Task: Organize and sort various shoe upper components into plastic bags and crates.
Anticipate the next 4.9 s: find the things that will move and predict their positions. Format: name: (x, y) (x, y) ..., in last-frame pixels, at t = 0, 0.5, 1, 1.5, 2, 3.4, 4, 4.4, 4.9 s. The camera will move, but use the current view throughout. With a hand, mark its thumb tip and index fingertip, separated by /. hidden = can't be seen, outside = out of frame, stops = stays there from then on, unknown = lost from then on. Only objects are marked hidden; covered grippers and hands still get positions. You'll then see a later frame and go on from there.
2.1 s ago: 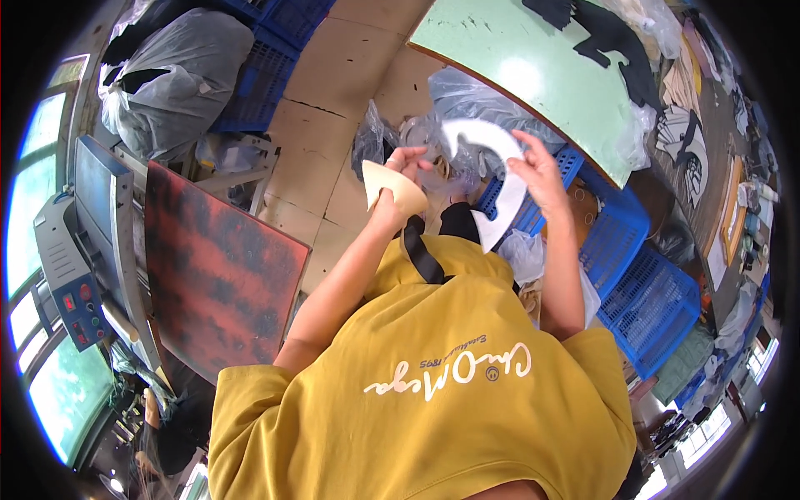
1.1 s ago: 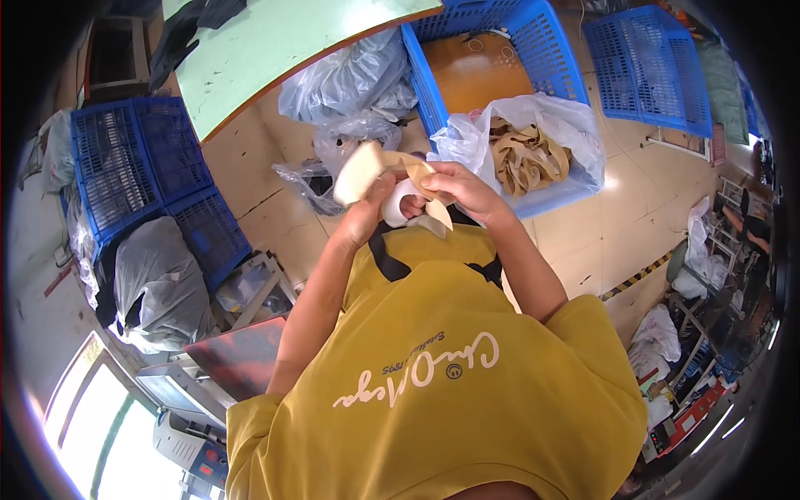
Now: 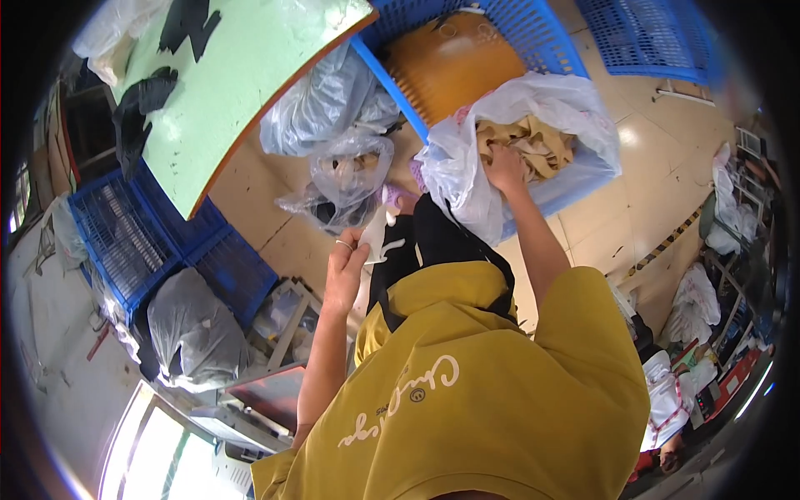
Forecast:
white curved shoe lining piece: (372, 235) (330, 219) (237, 50) (227, 68) (216, 88) (216, 88) (177, 75) (111, 92) (111, 92)
single black curved shoe piece: hidden hidden hidden hidden hidden outside hidden (194, 77) (192, 112)
left hand: (365, 247)/(370, 240) (318, 231)/(312, 200) (246, 247)/(242, 227) (208, 246)/(194, 235) (204, 259)/(201, 231) (222, 131)/(205, 112) (241, 100)/(208, 95) (211, 107)/(200, 96) (186, 133)/(188, 125)
right hand: (486, 158)/(493, 148) (332, 225)/(332, 213) (241, 45)/(245, 37) (177, 233)/(194, 231) (197, 191)/(201, 193) unknown

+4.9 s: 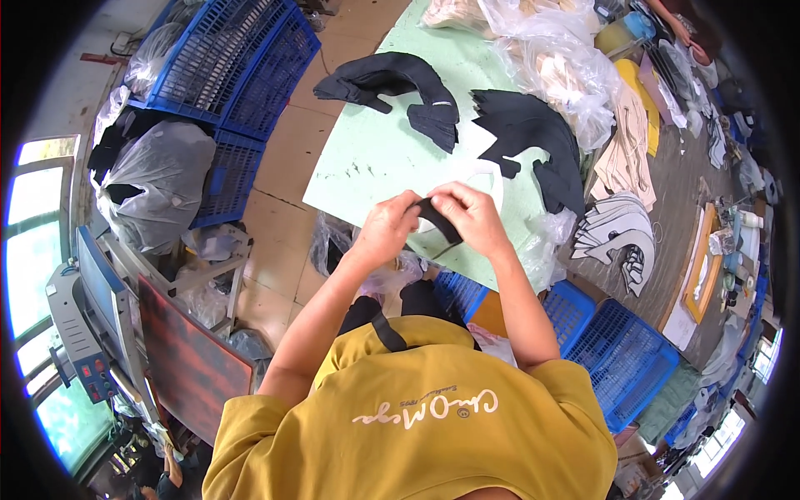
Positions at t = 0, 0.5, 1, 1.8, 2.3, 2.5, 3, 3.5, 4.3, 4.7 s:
white curved shoe lining piece: (484, 170) (484, 170) (469, 158) (460, 175) (364, 251) (312, 288) (338, 217) (306, 198) (245, 266) (220, 325)
single black curved shoe piece: (435, 216) (357, 227) (372, 243) (361, 250) (324, 239) (341, 227) (355, 229) (335, 205) (293, 224) (286, 224)
stack of black shoe uppers: (400, 71) (400, 71) (400, 71) (400, 71) (400, 71) (400, 71) (400, 71) (393, 80) (355, 181) (352, 215)
left hand: (413, 214)/(418, 206) (343, 238)/(350, 241) (356, 254)/(367, 250) (349, 258)/(363, 257) (311, 222)/(342, 210) (322, 209)/(363, 203) (370, 235)/(382, 218) (357, 195)/(360, 188) (326, 200)/(318, 200) (313, 228)/(320, 230)
right hand: (438, 206)/(437, 199) (506, 164)/(516, 144) (495, 154)/(501, 141) (510, 176)/(507, 174) (468, 236)/(464, 237) (397, 250)/(393, 248) (427, 76)/(442, 63) (401, 108)/(422, 99) (339, 179)/(365, 166) (357, 191)/(380, 179)

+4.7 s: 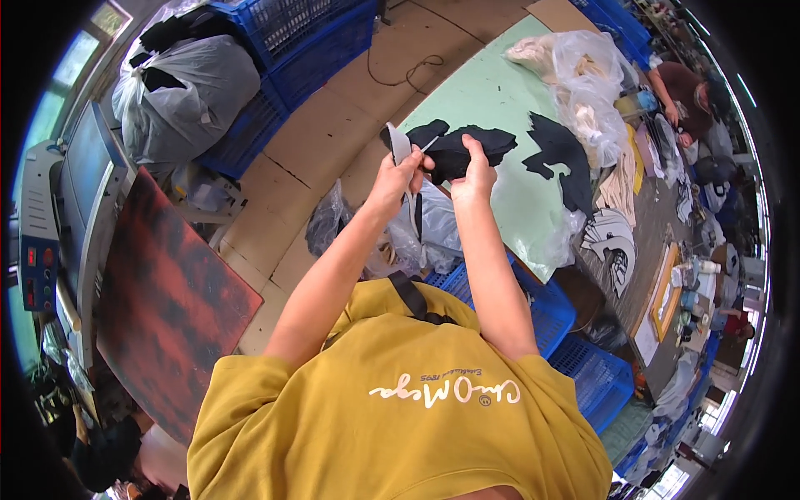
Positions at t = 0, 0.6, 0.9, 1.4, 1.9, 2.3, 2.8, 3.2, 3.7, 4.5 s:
white curved shoe lining piece: (400, 146) (409, 151) (381, 139) (348, 184) (366, 149) (382, 148) (423, 65) (420, 96) (456, 109) (476, 116)
single black curved shoe piece: (389, 141) (409, 176) (387, 183) (357, 193) (361, 155) (391, 147) (415, 95) (408, 98) (449, 107) (454, 111)
stack of black shoe uppers: (462, 149) (496, 151) (445, 186) (510, 175) (464, 118) (454, 138) (443, 120) (457, 127) (474, 143) (474, 140)
left hand: (418, 151)/(420, 157) (414, 189)/(414, 193) (380, 144)/(386, 148) (373, 188)/(373, 177) (384, 168)/(383, 154) (402, 156)/(403, 142) (418, 109)/(420, 99) (427, 112)/(427, 107) (450, 127)/(457, 106) (450, 135)/(465, 104)
right hand: (463, 137)/(471, 140) (511, 151)/(510, 149) (472, 185)/(460, 170) (508, 194)/(522, 171) (494, 142)/(486, 125) (481, 161)/(488, 123) (471, 126)/(468, 92) (483, 137)/(493, 119) (495, 139)/(495, 139) (468, 147)/(498, 132)

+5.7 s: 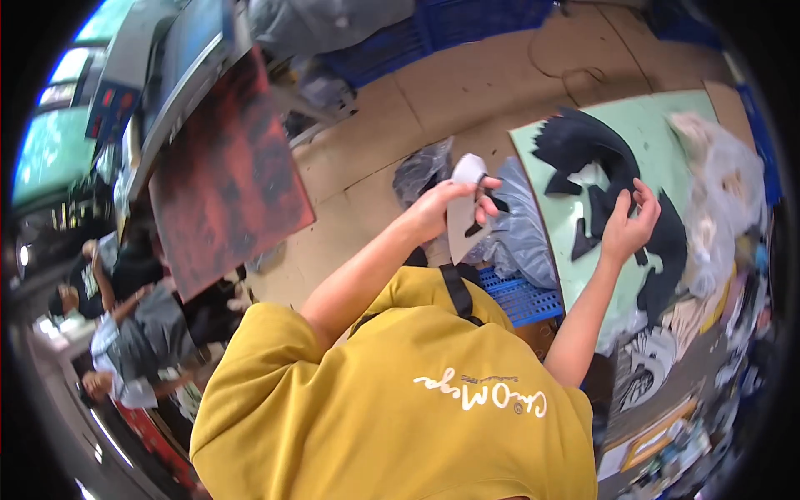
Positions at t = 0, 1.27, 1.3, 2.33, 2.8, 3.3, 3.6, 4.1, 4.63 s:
white curved shoe lining piece: (465, 194) (469, 276) (477, 280) (521, 330) (511, 314) (539, 361) (544, 347) (551, 324) (523, 318)
single black curved shoe piece: (481, 200) (470, 292) (477, 296) (507, 339) (501, 330) (537, 289) (527, 273) (518, 265) (525, 260)
left hand: (473, 186)/(497, 185) (466, 267)/(466, 268) (473, 271)/(471, 271) (530, 308)/(522, 325) (516, 288)/(508, 299) (556, 282)/(542, 302) (551, 260)/(539, 289) (520, 246)/(514, 279) (503, 250)/(503, 270)
right hand: (627, 192)/(636, 182) (491, 289)/(495, 284) (497, 296)/(501, 291) (532, 361)/(534, 358) (529, 351)/(533, 347) (545, 370)/(549, 362) (559, 356)/(558, 343) (544, 310)/(545, 304) (523, 307)/(524, 300)

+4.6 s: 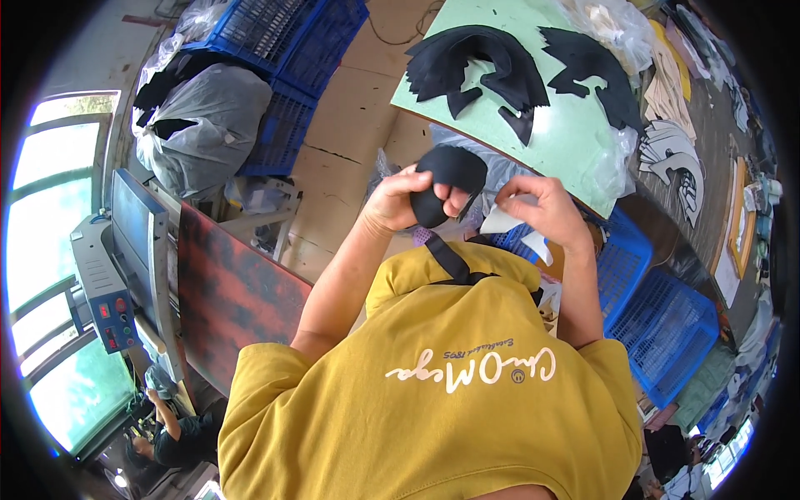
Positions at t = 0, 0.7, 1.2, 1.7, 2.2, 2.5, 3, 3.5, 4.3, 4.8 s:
white curved shoe lining piece: (512, 217) (508, 203) (660, 166) (706, 192) (655, 160) (483, 180) (302, 305) (204, 297) (239, 290) (239, 290)
single black curved shoe piece: (450, 169) (488, 156) (469, 95) (441, 145) (464, 136) (423, 199) (262, 322) (259, 332) (263, 360) (262, 353)
left hand: (424, 177)/(443, 192) (486, 160)/(496, 171) (473, 94)/(488, 101) (453, 144)/(458, 144) (458, 116)/(479, 117) (403, 195)/(433, 180) (267, 362)/(262, 350) (262, 361)/(258, 351) (259, 387)/(247, 370) (261, 390)/(254, 376)
right hand: (503, 208)/(500, 203) (510, 184)/(507, 173) (690, 162)/(686, 159) (716, 189)/(718, 200) (658, 162)/(654, 149) (465, 182)/(416, 138) (265, 315)/(262, 307) (196, 293)/(190, 289) (271, 348)/(265, 342) (253, 350)/(245, 345)

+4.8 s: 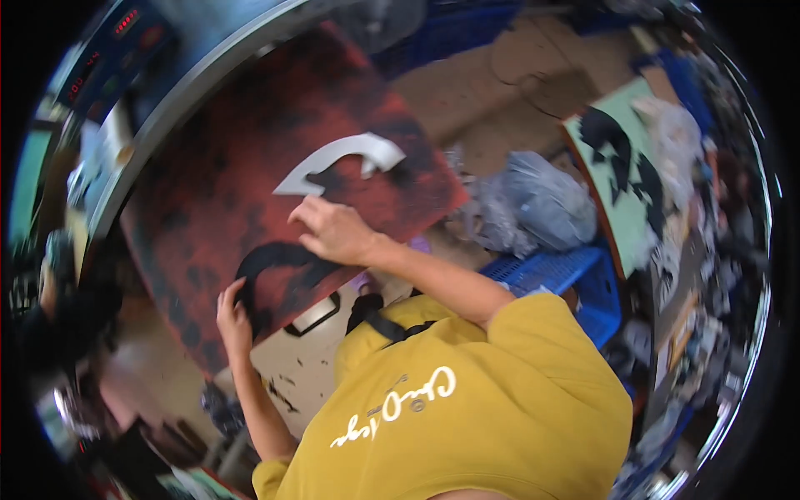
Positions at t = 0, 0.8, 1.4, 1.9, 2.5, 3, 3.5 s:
single black curved shoe piece: (269, 255) (235, 247) stops
stack of black shoe uppers: (608, 135) (606, 139) (630, 143) (617, 119) (593, 82) (357, 68) (330, 141)
left hand: (237, 308)/(241, 282) (351, 239)/(366, 208) (550, 235)/(564, 223) (566, 246)/(577, 235) (319, 325)/(326, 308) (232, 307)/(230, 287) (231, 296)/(219, 282)
right hand: (304, 237)/(298, 222) (616, 150)/(624, 143) (642, 154)/(642, 148) (633, 129)/(628, 117) (609, 96)/(600, 76) (390, 49)/(377, 32) (337, 141)/(335, 120)

